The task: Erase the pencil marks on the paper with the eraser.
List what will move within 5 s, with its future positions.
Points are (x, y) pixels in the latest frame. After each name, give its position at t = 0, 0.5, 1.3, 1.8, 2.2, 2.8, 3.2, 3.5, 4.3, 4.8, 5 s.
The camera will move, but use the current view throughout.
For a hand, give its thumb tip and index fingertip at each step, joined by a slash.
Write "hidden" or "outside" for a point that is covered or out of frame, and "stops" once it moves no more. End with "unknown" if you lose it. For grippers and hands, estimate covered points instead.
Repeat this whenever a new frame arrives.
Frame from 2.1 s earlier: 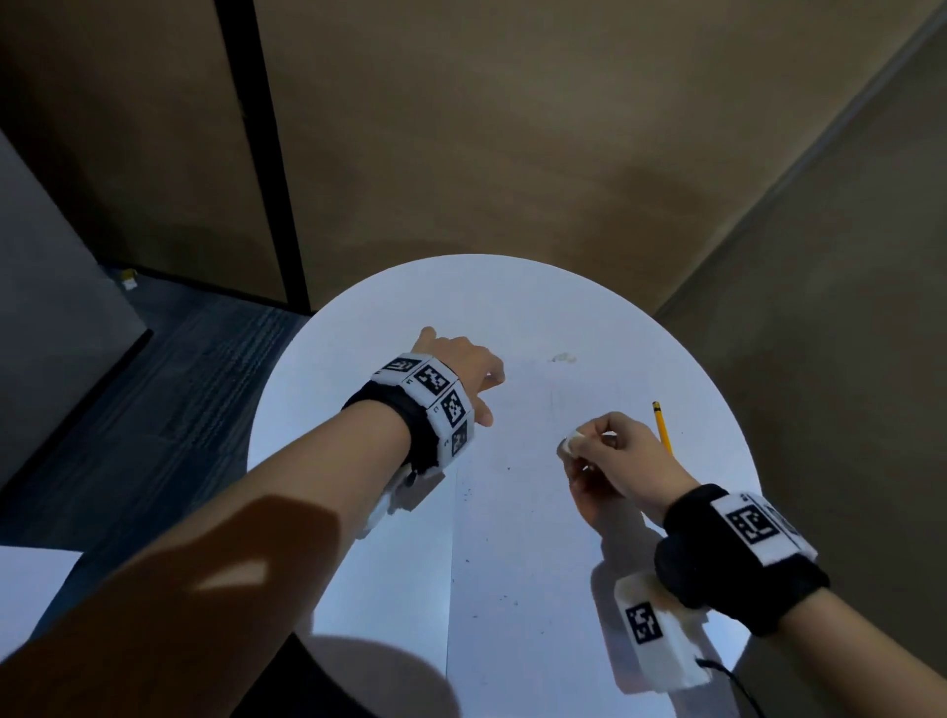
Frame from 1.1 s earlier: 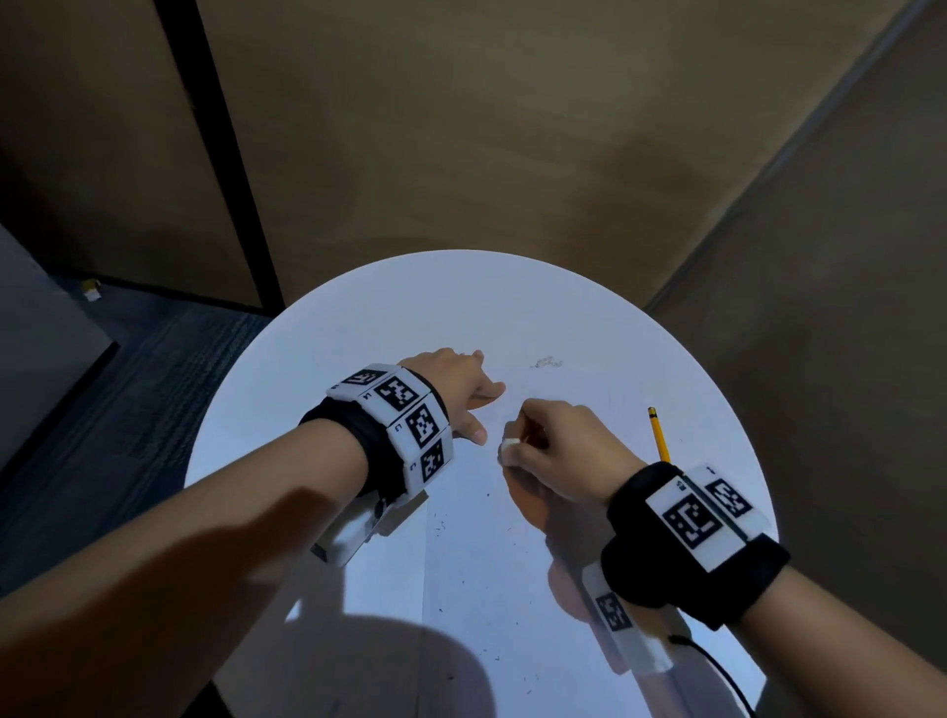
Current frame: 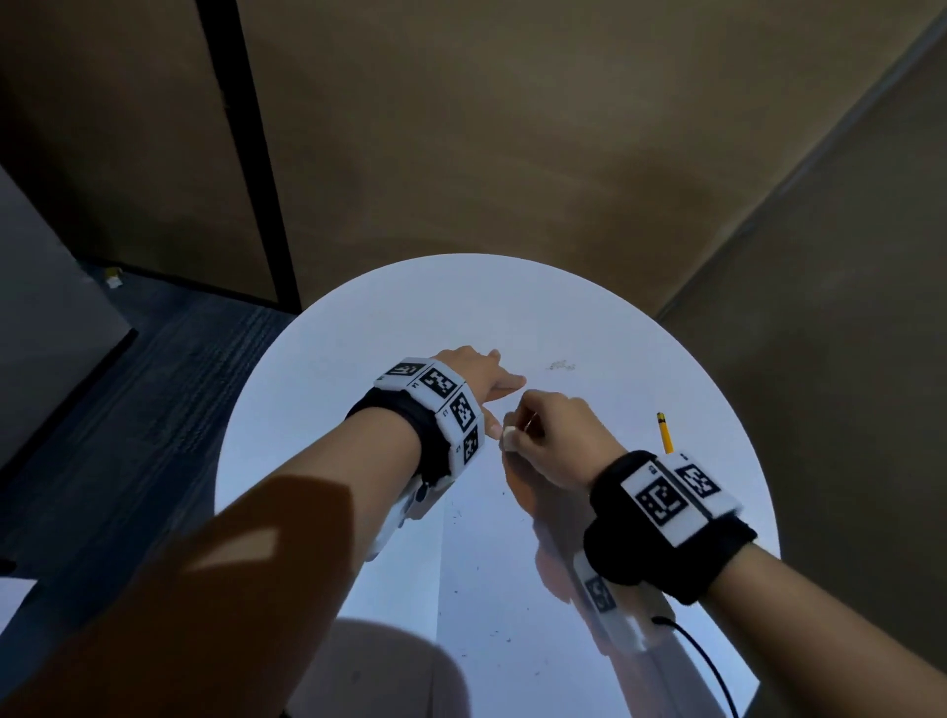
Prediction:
small white eraser: (509, 438) (506, 474) (513, 460) (551, 429) (518, 475) (498, 449) (496, 472) (503, 456) (512, 477) (487, 434) (483, 470)
left hand: (497, 431)/(524, 372) (499, 433)/(522, 371) (496, 427)/(520, 373) (506, 428)/(525, 371) (508, 426)/(523, 376) (501, 415)/(526, 375) (508, 419)/(528, 370) (510, 412)/(528, 374) (494, 406)/(522, 370) (492, 398)/(521, 374) (498, 396)/(522, 369)
right hand: (504, 417)/(515, 424) (504, 456)/(517, 461) (507, 452)/(522, 452) (542, 422)/(556, 426) (512, 466)/(528, 466) (497, 436)/(504, 444) (497, 454)/(503, 459) (503, 440)/(511, 449) (506, 464)/(529, 467) (489, 419)/(484, 406) (484, 449)/(494, 460)

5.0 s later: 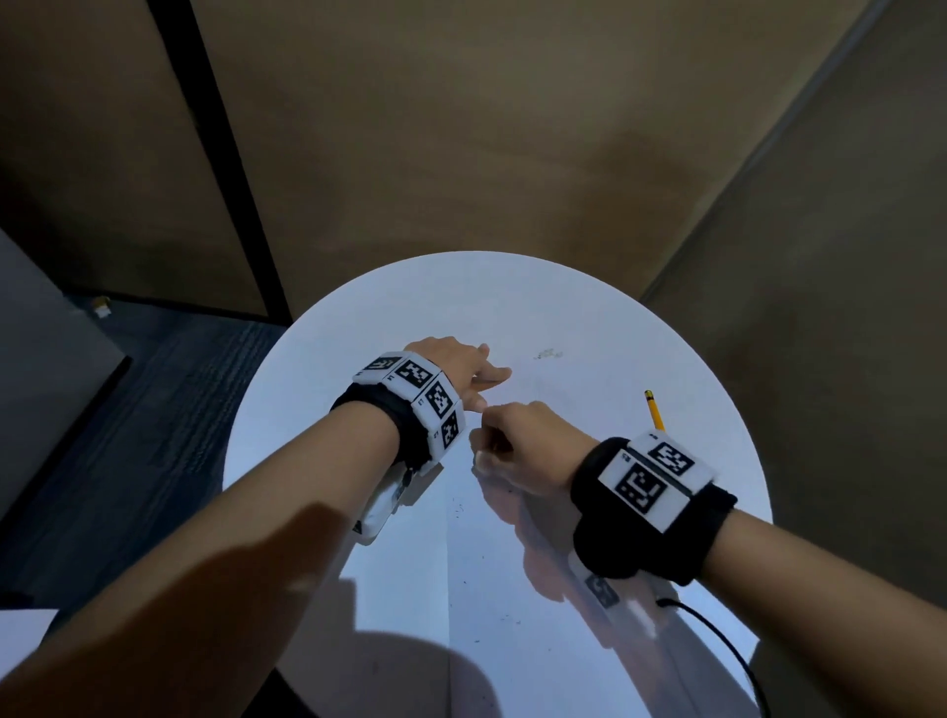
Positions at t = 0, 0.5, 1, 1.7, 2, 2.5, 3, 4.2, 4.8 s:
small white eraser: (479, 462) (477, 432) (478, 445) (463, 433) (466, 438) (508, 418) (478, 429) (500, 413) (501, 453)
right hand: (479, 442)/(488, 452) (481, 419)/(473, 418) (477, 433)/(472, 426) (460, 423)/(460, 410) (462, 423)/(460, 414) (502, 413)/(513, 414) (475, 421)/(477, 421) (496, 405)/(499, 406) (495, 439)/(510, 438)

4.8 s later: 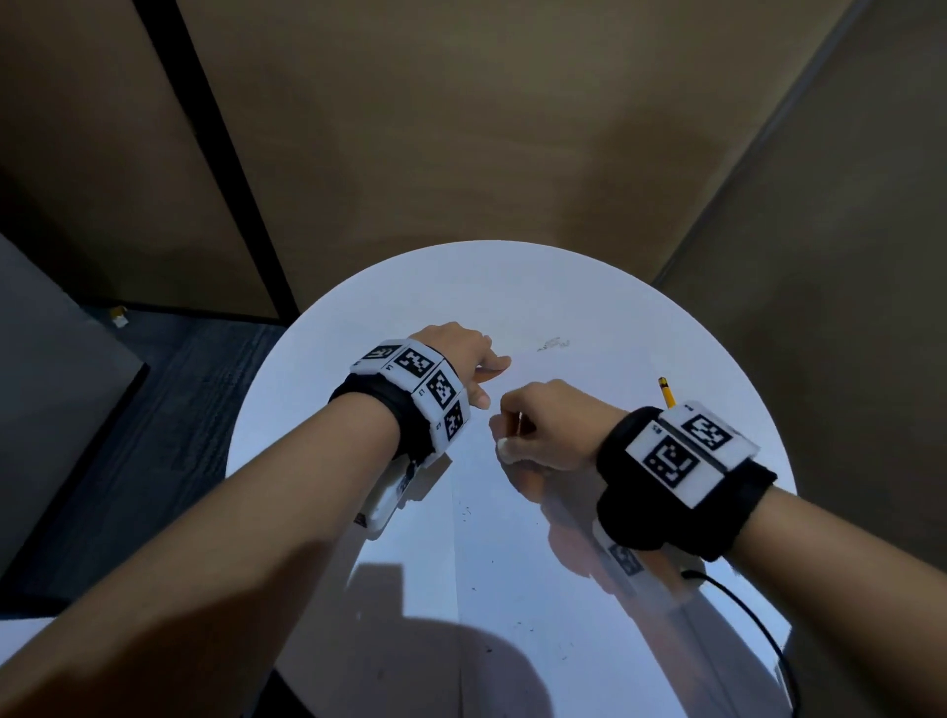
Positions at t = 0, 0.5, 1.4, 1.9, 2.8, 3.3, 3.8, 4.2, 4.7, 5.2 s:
small white eraser: (505, 449) (498, 436) (513, 417) (521, 444) (524, 434) (536, 462) (567, 412) (544, 473) (543, 432) (530, 413)
left hand: (488, 393)/(508, 352) (485, 393)/(506, 351) (503, 407)/(515, 389) (491, 399)/(532, 372) (489, 399)/(534, 379) (496, 394)/(531, 368) (487, 401)/(538, 368) (483, 398)/(538, 366) (483, 400)/(536, 369) (504, 396)/(522, 370)
right hand: (499, 435)/(513, 433) (496, 420)/(504, 424) (508, 414)/(520, 410) (516, 437)/(509, 441) (518, 418)/(494, 409) (528, 451)/(544, 460) (565, 401)/(573, 407) (537, 461)/(558, 467) (535, 425)/(549, 429) (529, 402)/(535, 405)

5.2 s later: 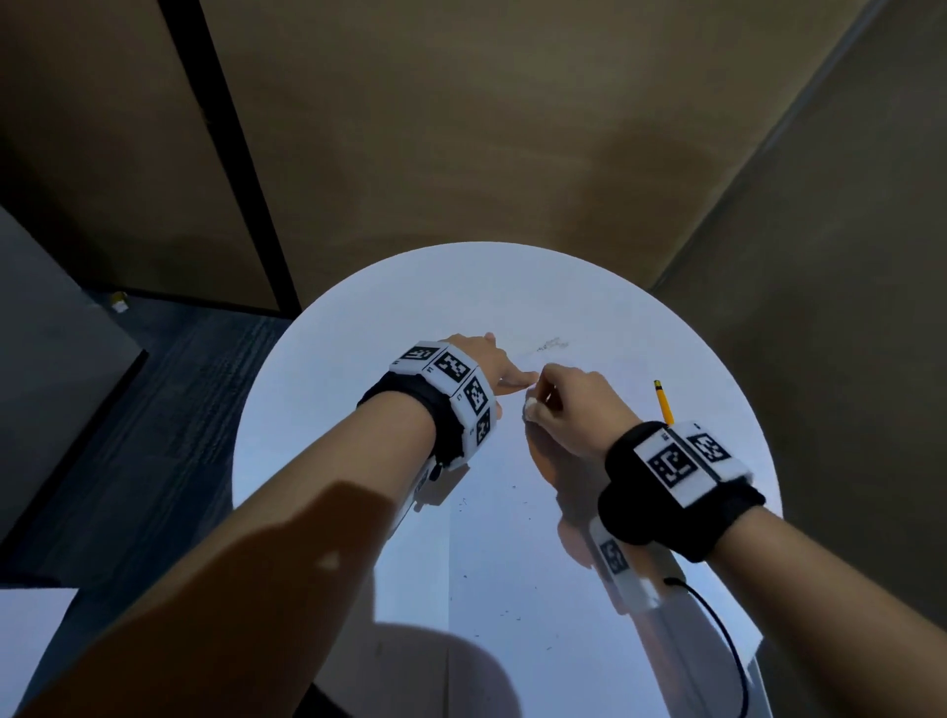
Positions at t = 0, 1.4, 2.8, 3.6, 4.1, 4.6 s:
small white eraser: (530, 409) (535, 420) (520, 438) (519, 414) (513, 425) (522, 432)
left hand: (505, 392)/(523, 368) (513, 388)/(512, 364) (518, 367)/(506, 377) (514, 376)/(525, 366) (507, 375)/(517, 371) (516, 375)/(521, 365)
right hand: (529, 398)/(535, 401) (532, 404)/(541, 412) (511, 420)/(526, 425) (514, 402)/(526, 405) (509, 411)/(507, 412) (516, 427)/(527, 428)

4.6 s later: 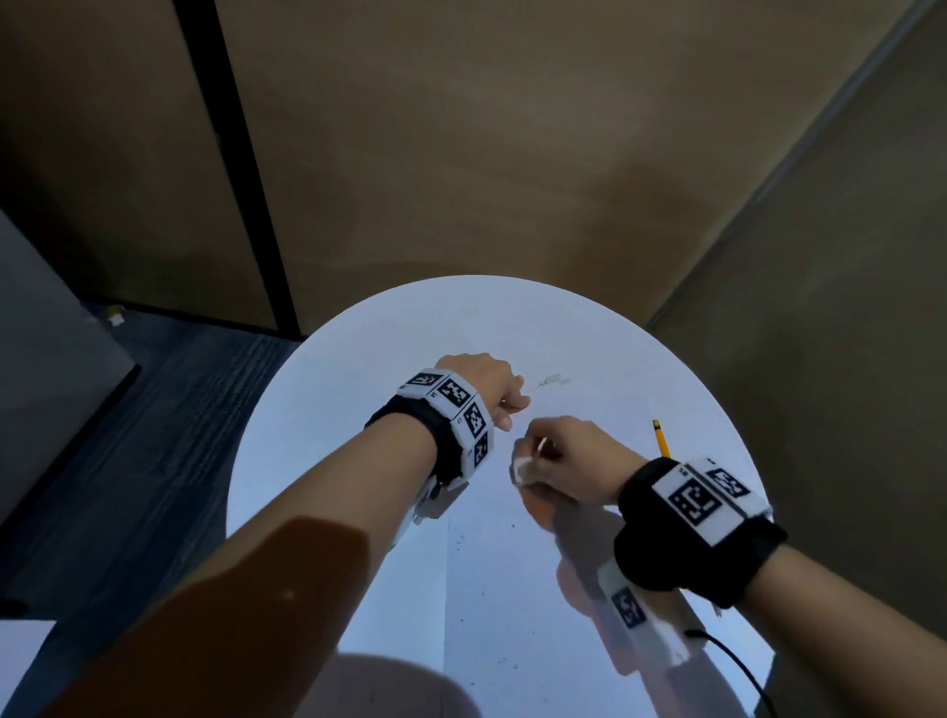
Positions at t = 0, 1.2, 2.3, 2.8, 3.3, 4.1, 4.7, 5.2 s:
small white eraser: (522, 469) (528, 465) (500, 444) (495, 461) (490, 449) (542, 423) (486, 443) (485, 459)
left hand: (517, 410)/(522, 400) (483, 433)/(504, 370) (495, 410)/(485, 372) unknown
right hand: (516, 463)/(528, 466) (520, 456)/(535, 464) (496, 431)/(509, 441) (492, 438)/(501, 444) (488, 434)/(501, 442) (541, 414)/(545, 417) (487, 431)/(491, 433) (482, 445)/(466, 433)

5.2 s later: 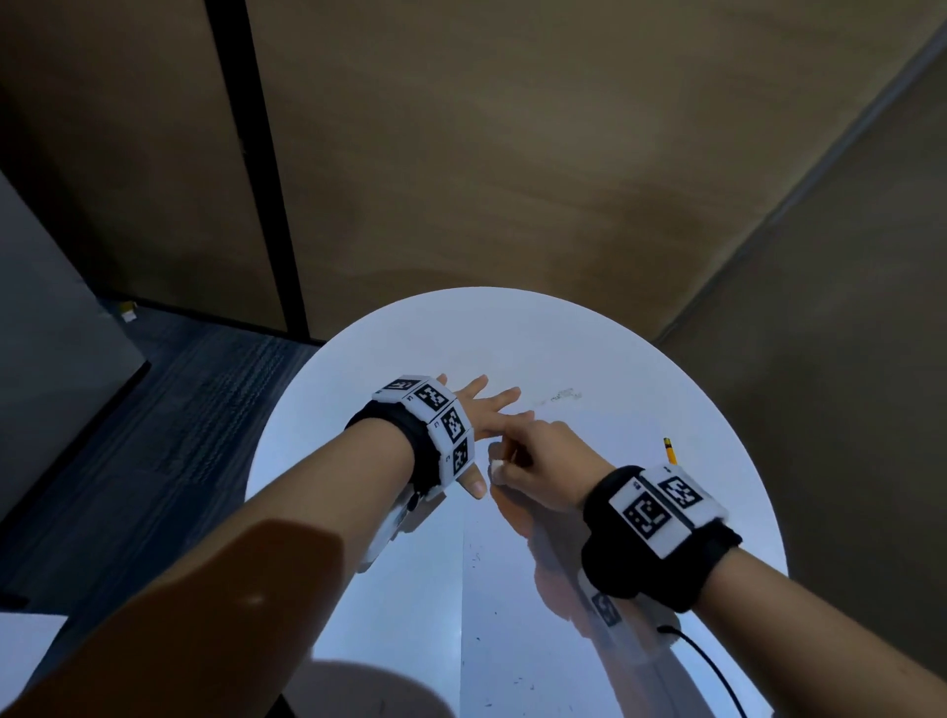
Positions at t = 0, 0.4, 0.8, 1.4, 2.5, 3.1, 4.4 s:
small white eraser: (497, 471) (490, 454) (487, 448) (493, 472) (521, 484) (491, 466) (479, 448)
left hand: (481, 500)/(531, 413) (479, 497)/(526, 410) (479, 498)/(519, 397) (479, 498)/(529, 406) (496, 483)/(529, 411) (481, 431)/(524, 415) (460, 447)/(522, 402)
right hand: (496, 457)/(480, 444) (490, 440)/(486, 438) (489, 435)/(489, 436) (490, 461)/(475, 443) (516, 479)/(532, 477) (490, 453)/(489, 456) (474, 437)/(473, 439)

